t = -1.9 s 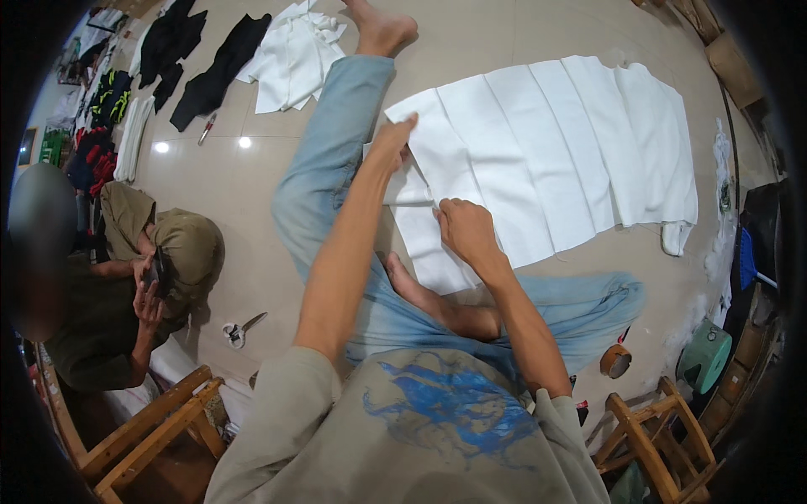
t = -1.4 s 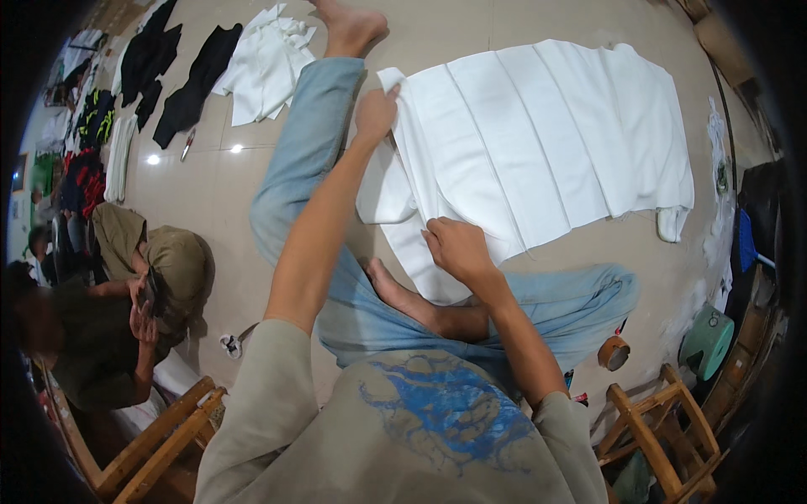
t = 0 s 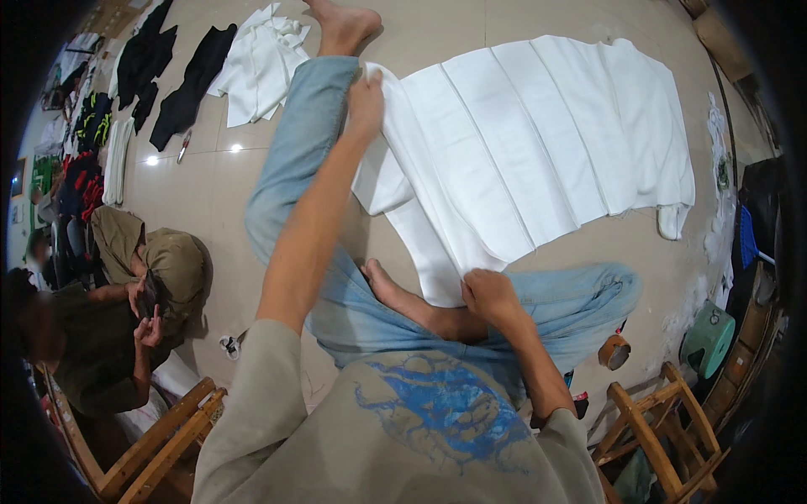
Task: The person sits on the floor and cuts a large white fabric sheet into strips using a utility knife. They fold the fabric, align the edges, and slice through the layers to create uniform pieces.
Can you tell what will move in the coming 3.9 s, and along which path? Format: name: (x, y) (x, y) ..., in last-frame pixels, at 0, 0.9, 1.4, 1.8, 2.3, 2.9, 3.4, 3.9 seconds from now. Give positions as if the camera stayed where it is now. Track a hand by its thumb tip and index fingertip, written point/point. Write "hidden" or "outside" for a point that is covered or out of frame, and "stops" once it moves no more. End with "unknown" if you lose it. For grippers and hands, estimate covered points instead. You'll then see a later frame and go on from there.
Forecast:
large white fabric sheet: (530, 145) (540, 131) (555, 131) (544, 128) (531, 126) (542, 135) (528, 127) (522, 128)
white fabric strip: (406, 220) (408, 210) (414, 220) (413, 208) (411, 194) stops
left hand: (377, 72)/(375, 84) (397, 171)/(374, 142) (445, 180)/(455, 147) unknown
right hand: (462, 289)/(467, 292) (539, 165)/(553, 138) (503, 266)/(510, 261) (493, 256)/(499, 264) (544, 283)/(543, 285) (537, 302)/(570, 286) (546, 247)/(527, 257) (592, 375)/(585, 391)

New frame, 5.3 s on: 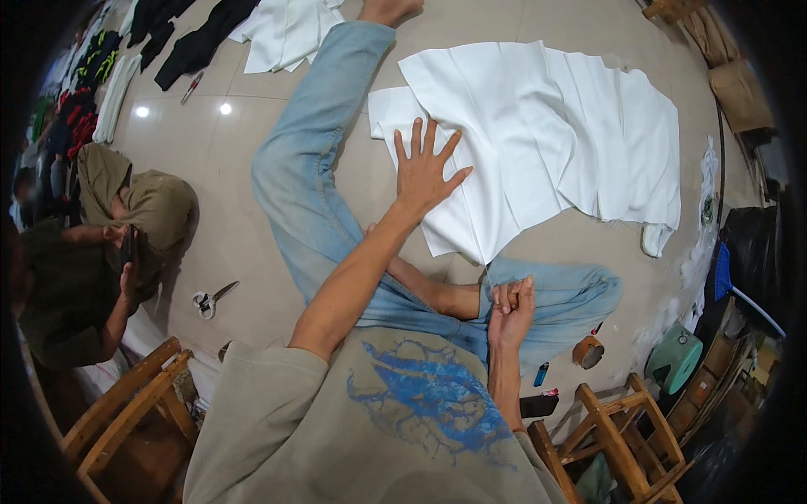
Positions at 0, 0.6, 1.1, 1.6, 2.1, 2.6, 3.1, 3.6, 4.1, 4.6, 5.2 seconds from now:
white fabric strip: (422, 176) (419, 189) (416, 189) (408, 181) (382, 184) (377, 188) (269, 42) (288, 24) stops
left hand: (466, 169)/(451, 131) (440, 105)/(434, 101) (438, 103)/(432, 98) (439, 102)/(423, 84) (387, 186)/(339, 153) (369, 179)/(376, 156) outside (442, 207)/(416, 157) (560, 183)/(560, 179) (326, 165)/(319, 137) (318, 110)/(300, 88)
right hand: (533, 280)/(519, 290) (521, 277)/(510, 291) (531, 327)/(520, 343) (589, 392)/(580, 407) (635, 262)/(624, 277) (583, 260)/(579, 271) (581, 259)/(579, 272) (578, 249)/(565, 263) (564, 223)/(559, 187) (670, 333)/(670, 338) (688, 373)/(698, 373)

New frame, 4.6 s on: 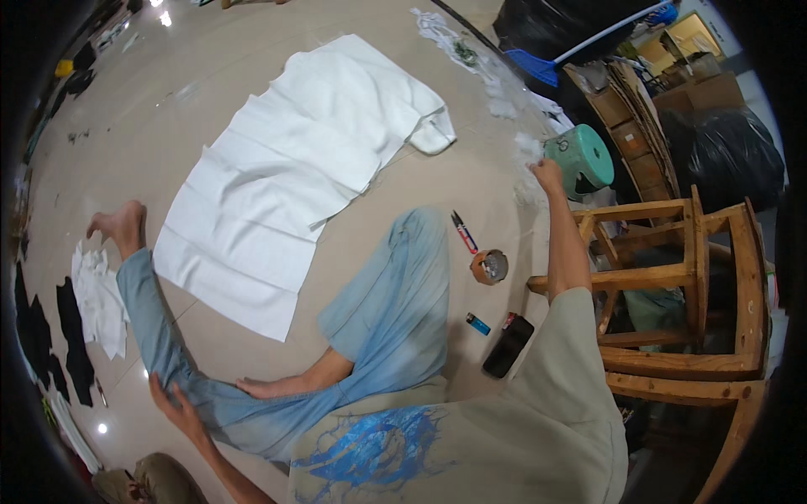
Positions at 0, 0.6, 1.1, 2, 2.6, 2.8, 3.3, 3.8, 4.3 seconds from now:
left hand: (177, 376)/(160, 364) (154, 342)/(137, 338) (154, 349)/(134, 344) stops
right hand: (539, 162)/(545, 164) (591, 161)/(600, 148) (656, 123)/(669, 117) (543, 152)/(551, 171) (577, 149)/(582, 146) (578, 142)/(585, 138) (590, 151)/(598, 141) (619, 114)/(619, 120) (601, 144)/(596, 149)

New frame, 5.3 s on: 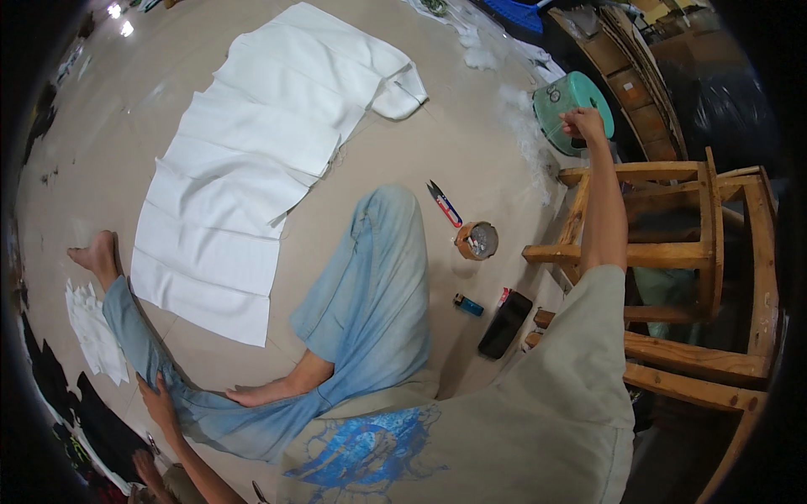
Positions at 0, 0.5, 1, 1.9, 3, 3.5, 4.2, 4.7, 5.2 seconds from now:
right hand: (562, 115)/(565, 116) (565, 116)/(571, 121) (568, 108)/(565, 115) (555, 127)/(559, 128) (557, 126)/(559, 128) (527, 100)/(524, 96) (484, 93)/(492, 90) (443, 86)/(447, 87) (560, 142)/(564, 144)

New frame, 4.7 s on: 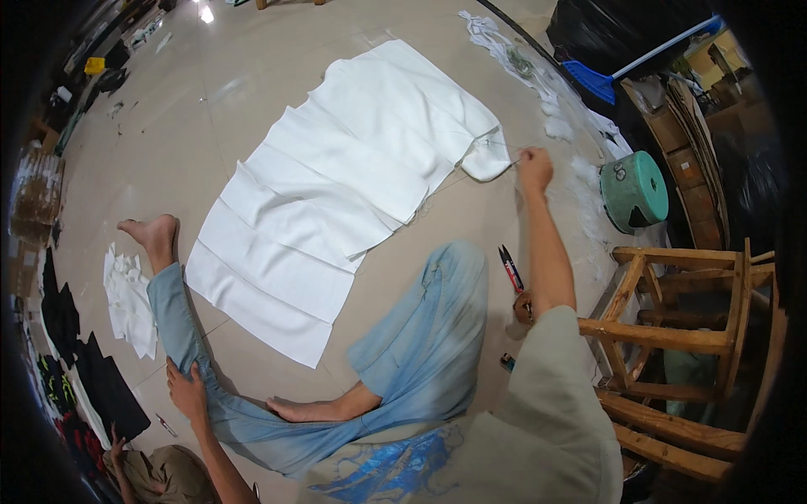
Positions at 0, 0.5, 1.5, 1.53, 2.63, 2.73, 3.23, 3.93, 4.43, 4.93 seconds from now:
large white fabric sheet: (340, 189) (340, 189) (340, 189) (340, 189) (340, 189) (340, 189) (317, 224) (300, 251) stops
red and blue thread snips: (511, 270) (511, 270) (511, 270) (511, 270) (511, 270) (511, 270) (511, 270) (476, 247) (437, 222) (268, 323)
left hand: (190, 367)/(166, 359) (189, 365)/(166, 359) (196, 365)/(171, 360) (197, 365)/(172, 360) (315, 360)/(306, 359) (313, 358)/(292, 351) (299, 377)/(272, 359) (267, 343)/(230, 334) (275, 324)/(238, 300) (279, 331)/(240, 301)
right hand: (520, 151)/(523, 152) (616, 219)/(619, 220) (571, 231)/(583, 232) (573, 232)/(582, 234) (345, 326)/(348, 314) (340, 326)/(342, 308) (350, 335)/(349, 319) (524, 252)/(531, 246) (456, 205)/(447, 195) (262, 310)/(268, 332)

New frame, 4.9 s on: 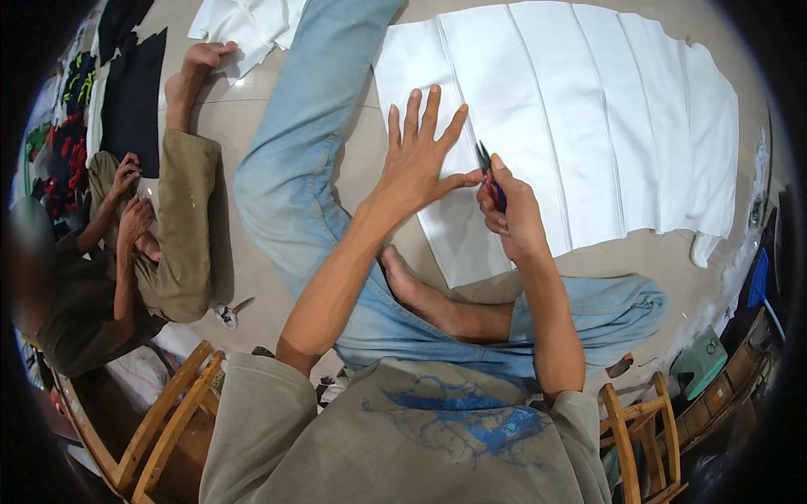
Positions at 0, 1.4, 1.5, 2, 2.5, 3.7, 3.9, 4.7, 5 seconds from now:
red and blue thread snips: (490, 176) (491, 175) (492, 175) (491, 173) (489, 172) (471, 280) stops
left hand: (474, 184)/(463, 108) (470, 184)/(469, 111) (472, 184)/(471, 111) (477, 184)/(470, 113) (478, 183)/(470, 111) (464, 142)/(447, 85) (463, 143)/(449, 86) (472, 139)/(458, 83) (473, 139)/(470, 85)
right hand: (499, 157)/(473, 181) (492, 153)/(474, 182) (493, 154)/(474, 183) (493, 150)/(474, 180) (488, 151)/(474, 180) (489, 162)/(495, 159) (484, 148)/(495, 146) (497, 142)/(502, 146) (500, 145)/(503, 147)

